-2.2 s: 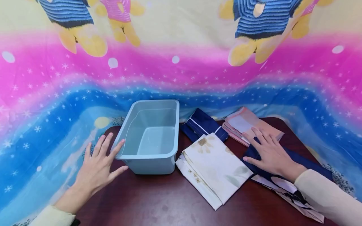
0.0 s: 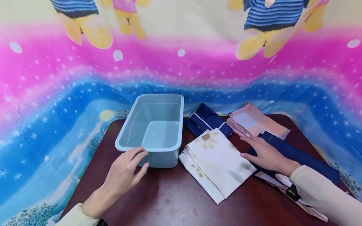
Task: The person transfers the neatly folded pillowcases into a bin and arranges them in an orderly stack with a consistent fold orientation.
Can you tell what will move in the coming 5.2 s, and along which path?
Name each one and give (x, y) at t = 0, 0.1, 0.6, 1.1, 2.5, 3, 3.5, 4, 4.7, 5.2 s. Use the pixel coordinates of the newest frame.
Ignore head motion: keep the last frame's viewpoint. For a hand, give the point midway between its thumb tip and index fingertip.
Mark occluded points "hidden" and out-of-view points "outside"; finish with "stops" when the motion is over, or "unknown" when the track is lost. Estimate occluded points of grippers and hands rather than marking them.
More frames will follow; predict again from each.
left hand: (149, 159) (150, 161) (162, 170) (169, 172) (187, 172) (190, 169) (198, 166) (198, 163) (202, 160) (201, 159)
right hand: (243, 147) (243, 147) (241, 147) (240, 146) (237, 146) (235, 147) (235, 149) stops

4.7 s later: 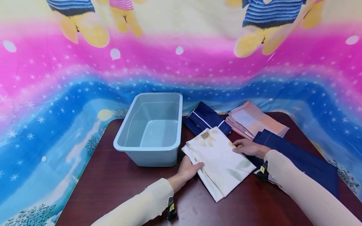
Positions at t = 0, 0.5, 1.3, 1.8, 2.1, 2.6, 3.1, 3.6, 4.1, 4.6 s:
white floral pillowcase: (218, 161) (218, 161) (223, 158) (227, 154) (229, 152) (228, 145) (217, 137) (198, 130) (183, 124) (167, 119)
left hand: (201, 159) (201, 157) (204, 153) (207, 150) (209, 148) (206, 136) (194, 125) (178, 119) (165, 113) (152, 110)
right hand: (235, 148) (234, 149) (243, 147) (247, 144) (250, 143) (250, 135) (241, 127) (225, 124) (213, 119) (197, 115)

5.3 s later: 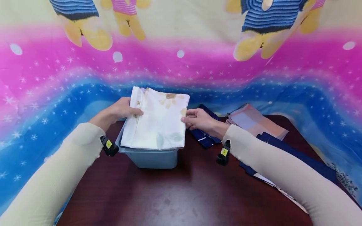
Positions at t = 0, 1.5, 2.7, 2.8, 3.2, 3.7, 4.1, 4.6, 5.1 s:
white floral pillowcase: (157, 118) (153, 123) (160, 138) stops
left hand: (143, 109) (141, 116) (147, 114) (149, 114) (156, 118) (166, 124) (173, 124) (188, 127) (205, 136)
right hand: (182, 118) (174, 123) (175, 116) (176, 117) (185, 121) (195, 125) (202, 128) (211, 126) (220, 123)

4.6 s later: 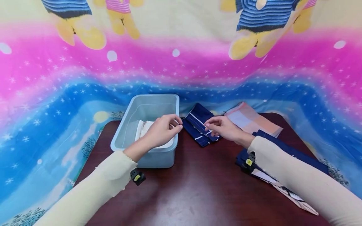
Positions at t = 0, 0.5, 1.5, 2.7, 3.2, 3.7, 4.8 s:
navy pillowcase with white stripes: (202, 124) (202, 124) (202, 124) (203, 124) (204, 126) (206, 130) (209, 145)
left hand: (185, 126) (202, 134) (205, 142) (199, 142) (198, 141) (197, 140) (199, 144)
right hand: (207, 125) (216, 121) (222, 123) (222, 124) (220, 126) (224, 134) (222, 144)

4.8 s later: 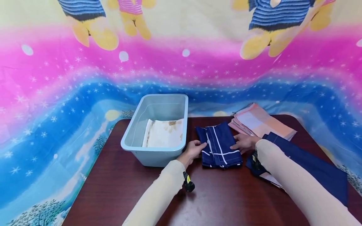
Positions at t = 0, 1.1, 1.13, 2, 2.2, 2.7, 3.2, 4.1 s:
navy pillowcase with white stripes: (219, 146) (219, 147) (219, 147) (221, 145) (222, 144) (226, 143) (231, 141) (232, 131)
left hand: (207, 144) (203, 143) (203, 143) (204, 141) (205, 141) (208, 139) (213, 136) (212, 123)
right hand: (232, 146) (232, 147) (232, 147) (232, 142) (234, 139) (238, 138) (244, 136) (244, 128)

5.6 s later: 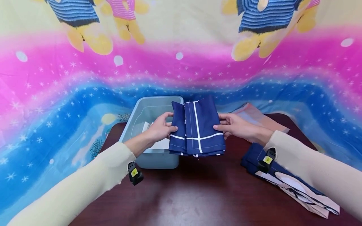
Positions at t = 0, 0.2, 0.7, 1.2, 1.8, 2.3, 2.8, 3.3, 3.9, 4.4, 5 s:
navy pillowcase with white stripes: (197, 127) (193, 127) (185, 125) (177, 123) (170, 123) (165, 120) (160, 120) (158, 120) (156, 122) stops
left hand: (178, 121) (176, 120) (169, 116) (163, 114) (156, 113) (151, 111) (148, 111) (146, 110) (146, 112) (145, 115) (144, 116)
right hand: (213, 121) (209, 121) (202, 121) (195, 120) (189, 117) (183, 116) (178, 116) (176, 117) (172, 121) stops

